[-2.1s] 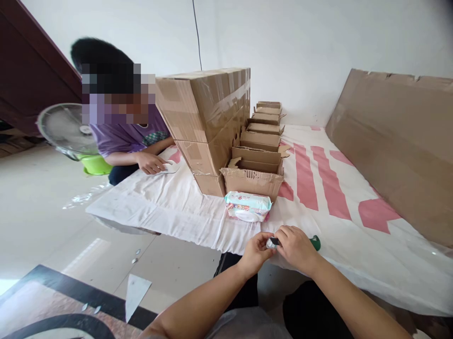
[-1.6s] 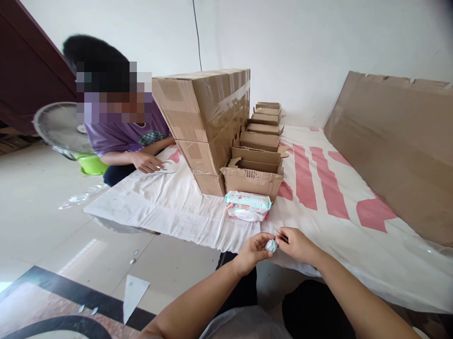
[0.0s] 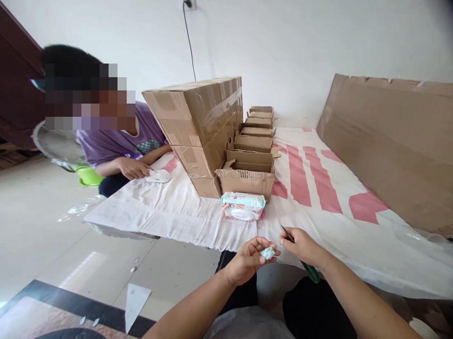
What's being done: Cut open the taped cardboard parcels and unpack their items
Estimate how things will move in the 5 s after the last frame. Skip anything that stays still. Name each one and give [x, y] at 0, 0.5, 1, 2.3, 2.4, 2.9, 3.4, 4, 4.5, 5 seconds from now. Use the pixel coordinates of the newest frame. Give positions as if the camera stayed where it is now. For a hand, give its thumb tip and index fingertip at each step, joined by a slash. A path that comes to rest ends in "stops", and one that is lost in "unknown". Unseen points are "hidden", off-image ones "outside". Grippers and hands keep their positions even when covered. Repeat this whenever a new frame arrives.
small round white and teal tape-wrapped item: [268, 253] [268, 251] [269, 251] [265, 249] [267, 248] [268, 247] [267, 247] [267, 251] [264, 248] [260, 246]
green utility knife: [303, 259] [301, 258] [301, 257] [305, 262] [304, 267] [294, 264] [289, 274] stops
left hand: [267, 261]/[269, 246] [266, 257]/[268, 246] [266, 250]/[269, 246] [262, 245]/[265, 244] [263, 245]/[266, 244] [265, 245]/[267, 243] [263, 244]/[267, 241] [270, 258]/[272, 249] [262, 252]/[266, 246] [258, 249]/[260, 242]
right hand: [281, 242]/[284, 243] [280, 241]/[283, 244] [279, 240]/[284, 243] [283, 227]/[279, 235] [276, 235]/[275, 241] [276, 242]/[279, 246] [275, 240]/[277, 244] [275, 241]/[278, 245] [276, 237]/[281, 243] [278, 235]/[283, 241]

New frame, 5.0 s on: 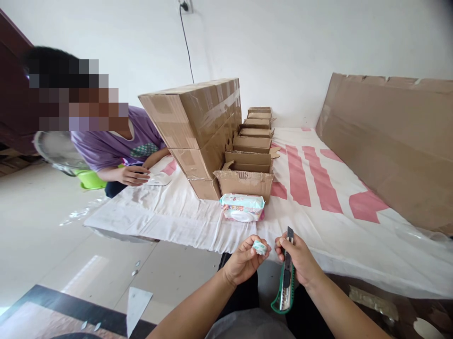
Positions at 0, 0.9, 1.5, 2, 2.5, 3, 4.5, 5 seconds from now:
small round white and teal tape-wrapped item: [259, 248] [262, 243] [261, 244] [257, 240] [255, 241] [253, 240] [229, 224] [235, 229]
green utility knife: [287, 274] [296, 263] [297, 264] [299, 262] [298, 262] [298, 262] [287, 282] [299, 275]
left hand: [256, 251]/[259, 244] [263, 247]/[260, 242] [265, 250]/[263, 241] [254, 244]/[255, 237] [250, 241]/[254, 237] [250, 240]/[253, 230] [228, 223]/[225, 220] [237, 234]/[237, 224]
right hand: [277, 236]/[282, 242] [287, 231]/[290, 235] [287, 232]/[289, 238] [290, 232]/[292, 237] [289, 231]/[291, 236] [289, 232]/[292, 237] [278, 250]/[278, 257] [292, 244]/[290, 249]

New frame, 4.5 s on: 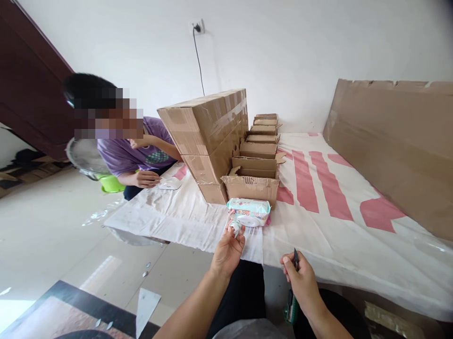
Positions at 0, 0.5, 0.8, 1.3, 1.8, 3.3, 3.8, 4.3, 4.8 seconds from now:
small round white and teal tape-wrapped item: [235, 228] [241, 233] [233, 226] [227, 222] [218, 221] [255, 233] [252, 233] [189, 200] [167, 197]
green utility knife: [294, 290] [306, 283] [305, 281] [300, 285] [305, 284] [308, 257] [350, 275] [315, 262] [315, 270]
left hand: [234, 227]/[231, 223] [243, 238]/[243, 228] [232, 227]/[232, 222] [226, 222]/[223, 219] [219, 223]/[216, 222] [250, 234]/[249, 235] [249, 233]/[248, 234] [188, 202]/[186, 203] [166, 196]/[165, 197]
right hand: [284, 256]/[284, 263] [298, 251]/[296, 256] [297, 248]/[296, 253] [292, 252]/[290, 258] [297, 251]/[296, 257] [302, 258]/[304, 261] [333, 273]/[332, 271] [301, 259]/[302, 262] [300, 266]/[301, 271]

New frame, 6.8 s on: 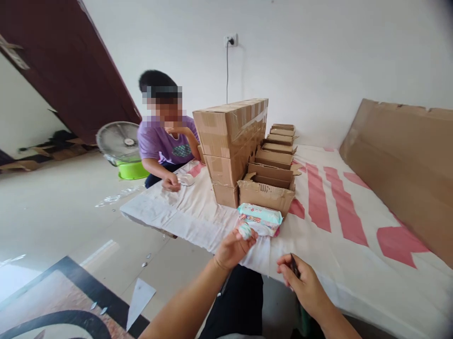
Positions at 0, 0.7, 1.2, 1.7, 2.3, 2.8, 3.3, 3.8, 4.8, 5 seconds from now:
small round white and teal tape-wrapped item: [245, 231] [284, 261] [284, 265] [284, 264] [284, 264] [283, 269] [287, 273] [286, 269] [289, 279] [290, 283]
green utility knife: [301, 292] [310, 308] [311, 302] [310, 303] [314, 300] [311, 303] [310, 301] [313, 303] [314, 307] [316, 302]
left hand: [240, 233]/[245, 225] [288, 269]/[286, 256] [289, 274]/[287, 261] [286, 271]/[285, 258] [287, 271]/[283, 260] [285, 276]/[286, 267] [292, 283]/[283, 271] [288, 275]/[281, 272] [291, 288]/[284, 267] [291, 290]/[285, 267]
right hand: [282, 265]/[279, 268] [291, 257]/[293, 271] [295, 263]/[298, 274] [297, 263]/[294, 272] [299, 265]/[297, 266] [292, 271]/[292, 273] [299, 272]/[299, 273] [294, 269]/[297, 276] [298, 267]/[299, 274] [300, 265]/[300, 272]

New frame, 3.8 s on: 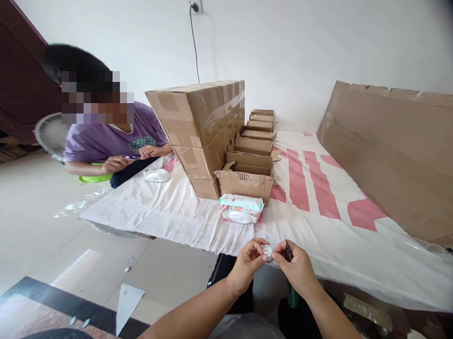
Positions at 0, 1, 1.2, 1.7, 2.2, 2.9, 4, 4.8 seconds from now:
small round white and teal tape-wrapped item: [267, 252] [269, 261] [271, 264] [264, 257] [261, 255] [262, 255] [267, 260] [267, 260]
green utility knife: [292, 278] [292, 281] [293, 277] [291, 279] [288, 279] [290, 276] [291, 272] [292, 268]
left hand: [268, 258]/[262, 256] [271, 269]/[265, 250] [271, 271]/[266, 251] [270, 265]/[265, 252] [267, 260]/[261, 251] [265, 261]/[267, 248] [270, 266]/[267, 254] [270, 265]/[270, 253]
right hand: [274, 251]/[277, 256] [278, 248]/[279, 254] [279, 247]/[280, 253] [281, 245]/[280, 252] [282, 246]/[281, 252] [286, 245]/[284, 253] [287, 240]/[286, 246] [290, 237]/[290, 242]

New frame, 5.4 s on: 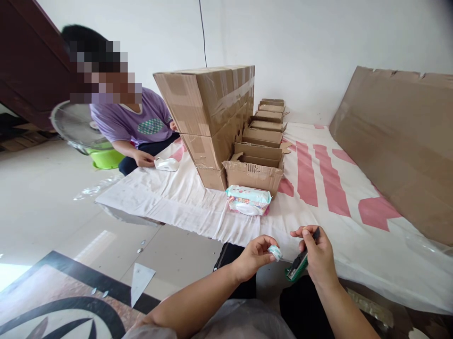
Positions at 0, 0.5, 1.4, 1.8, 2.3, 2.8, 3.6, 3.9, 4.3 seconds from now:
green utility knife: [302, 259] [292, 252] [289, 250] [289, 248] [288, 247] [290, 247] [291, 244] [292, 243] [294, 241]
left hand: [279, 259]/[278, 247] [276, 259]/[277, 249] [277, 257]/[274, 243] [278, 258]/[274, 245] [277, 260]/[273, 245] [278, 260]/[273, 245] [277, 265]/[272, 247] [276, 269]/[272, 249] [277, 270]/[273, 249]
right hand: [303, 227]/[303, 233] [281, 253]/[277, 245] [281, 246]/[282, 252] [281, 244]/[282, 249] [281, 243]/[283, 248] [282, 241]/[284, 246] [284, 238]/[286, 242] [285, 237]/[287, 241] [287, 235]/[288, 239]

